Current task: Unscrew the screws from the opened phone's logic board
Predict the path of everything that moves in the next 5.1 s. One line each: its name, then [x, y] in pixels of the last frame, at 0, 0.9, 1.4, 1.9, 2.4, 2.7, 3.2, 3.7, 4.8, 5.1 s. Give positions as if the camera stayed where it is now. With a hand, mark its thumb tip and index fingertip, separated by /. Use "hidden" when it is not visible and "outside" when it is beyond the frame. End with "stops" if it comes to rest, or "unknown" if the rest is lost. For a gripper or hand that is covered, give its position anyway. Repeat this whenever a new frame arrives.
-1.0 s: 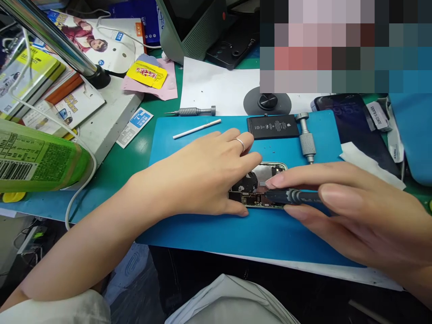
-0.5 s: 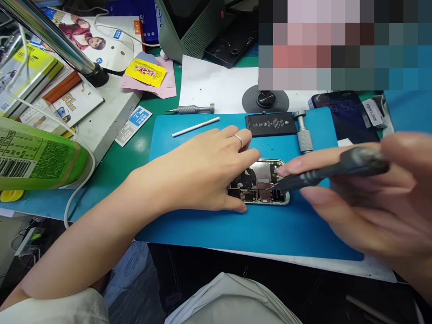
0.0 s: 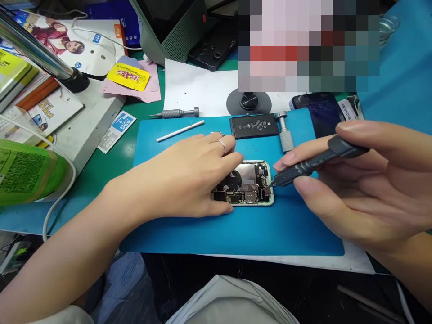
dark gray precision screwdriver: [311, 166] [292, 174] [290, 180] [305, 172] [319, 164] [328, 160] [321, 152] [318, 151] [300, 157] [330, 163]
gray precision screwdriver: [174, 113] [174, 113] [174, 113] [174, 113] [174, 113] [174, 113] [174, 113] [174, 113] [183, 97] [274, 127]
left hand: [229, 200]/[232, 167] [226, 197]/[229, 169] [228, 200]/[230, 170] [228, 200]/[231, 169] [226, 200]/[230, 171] [227, 201]/[233, 167] [198, 131]/[197, 124] [168, 124]/[167, 128] [178, 104]/[177, 106] [245, 136]/[247, 134]

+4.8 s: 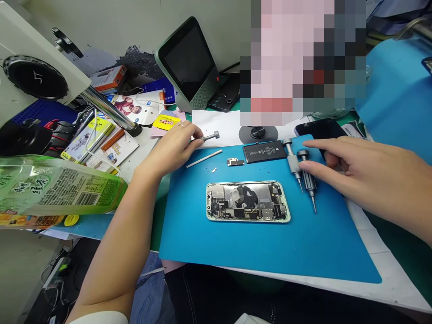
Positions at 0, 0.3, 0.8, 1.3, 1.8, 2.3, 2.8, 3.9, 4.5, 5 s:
gray precision screwdriver: [206, 138] [268, 161] [291, 186] [294, 178] [293, 184] [273, 198] [269, 201] [269, 204] [267, 201] [270, 198]
left hand: [202, 141]/[200, 142] [251, 165]/[253, 163] [316, 202]/[278, 185] [248, 184]/[248, 185] [259, 232]/[255, 185] [255, 223]/[254, 189] [255, 224]/[254, 190] [253, 222]/[253, 192] [259, 205]/[264, 197] [269, 208]/[272, 201]
right hand: [301, 160]/[299, 142] [299, 204]/[321, 150] [281, 202]/[304, 156] [294, 177]/[298, 133] [291, 189]/[307, 155] [276, 205]/[277, 182] [276, 202]/[274, 179] [264, 208]/[272, 206] [265, 209]/[266, 187] [277, 203]/[262, 185]

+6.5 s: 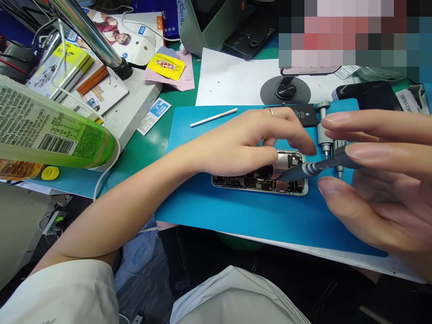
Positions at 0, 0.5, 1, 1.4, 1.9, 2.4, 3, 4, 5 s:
dark gray precision screwdriver: [340, 167] [340, 167] [340, 167] [340, 167] [340, 167] [368, 156] [419, 146] hidden hidden
gray precision screwdriver: [311, 168] [311, 167] [312, 164] [343, 167] [270, 104] [231, 103] [229, 105] [224, 95] [221, 93]
left hand: [269, 154]/[294, 170] [270, 191]/[272, 158] [257, 191]/[266, 162] [327, 191]/[290, 167] [258, 113]/[242, 122] [233, 111]/[210, 121] [230, 116]/[209, 122] [222, 101]/[207, 116] [220, 99]/[204, 114]
right hand: [318, 176]/[306, 164] [302, 177]/[333, 140] [299, 173]/[315, 144] unknown

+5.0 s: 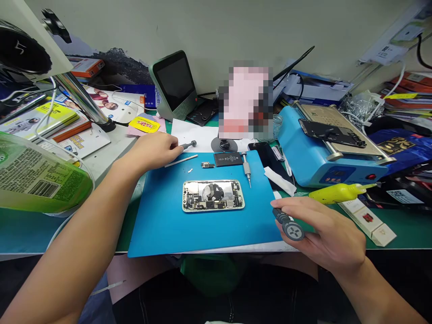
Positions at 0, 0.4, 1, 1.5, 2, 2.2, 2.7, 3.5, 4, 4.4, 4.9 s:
dark gray precision screwdriver: [286, 223] [285, 222] [261, 167] [239, 168] stops
silver precision screwdriver: [246, 167] [246, 167] [246, 167] [247, 167] [257, 161] [270, 165] [252, 161] [238, 184] [234, 186] stops
left hand: [184, 148]/[173, 156] [184, 149]/[173, 156] [185, 148]/[174, 155] [182, 153]/[173, 155] [179, 143]/[173, 152] [176, 134]/[174, 144] [179, 132]/[175, 145] [221, 211]/[219, 187] [220, 206]/[217, 186] stops
right hand: [275, 217]/[274, 209] [274, 219]/[270, 210] [260, 168]/[260, 168] [243, 167]/[255, 175] [250, 158]/[260, 168] [261, 156]/[261, 166] [249, 166]/[246, 156] [236, 193]/[241, 164] [232, 194]/[232, 170] stops

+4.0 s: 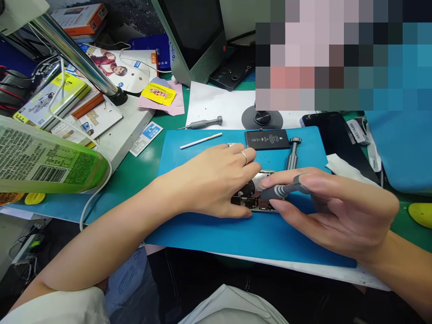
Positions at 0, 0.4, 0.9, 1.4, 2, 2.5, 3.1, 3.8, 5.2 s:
right hand: [271, 197]/[287, 173] [268, 201]/[283, 179] [273, 200]/[289, 183] [271, 196]/[278, 180] [263, 199]/[271, 176] [264, 190]/[263, 178] [273, 193]/[271, 179] [283, 174]/[308, 134] [298, 164]/[328, 126]

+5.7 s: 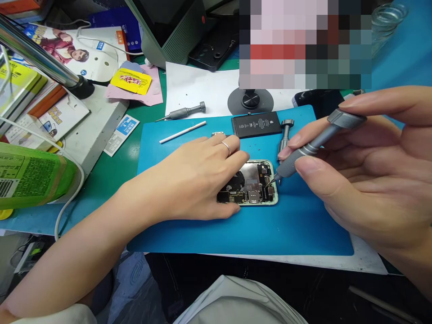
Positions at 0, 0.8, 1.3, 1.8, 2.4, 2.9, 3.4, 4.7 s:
silver precision screwdriver: [309, 149] [307, 150] [282, 179] [275, 185] [275, 191] [271, 201] [275, 199] hidden
right hand: [290, 153]/[321, 113] [293, 157]/[311, 115] [275, 180]/[292, 169] [275, 179]/[324, 175] [266, 193]/[262, 193] [268, 197]/[252, 210] [272, 202]/[295, 199] unknown

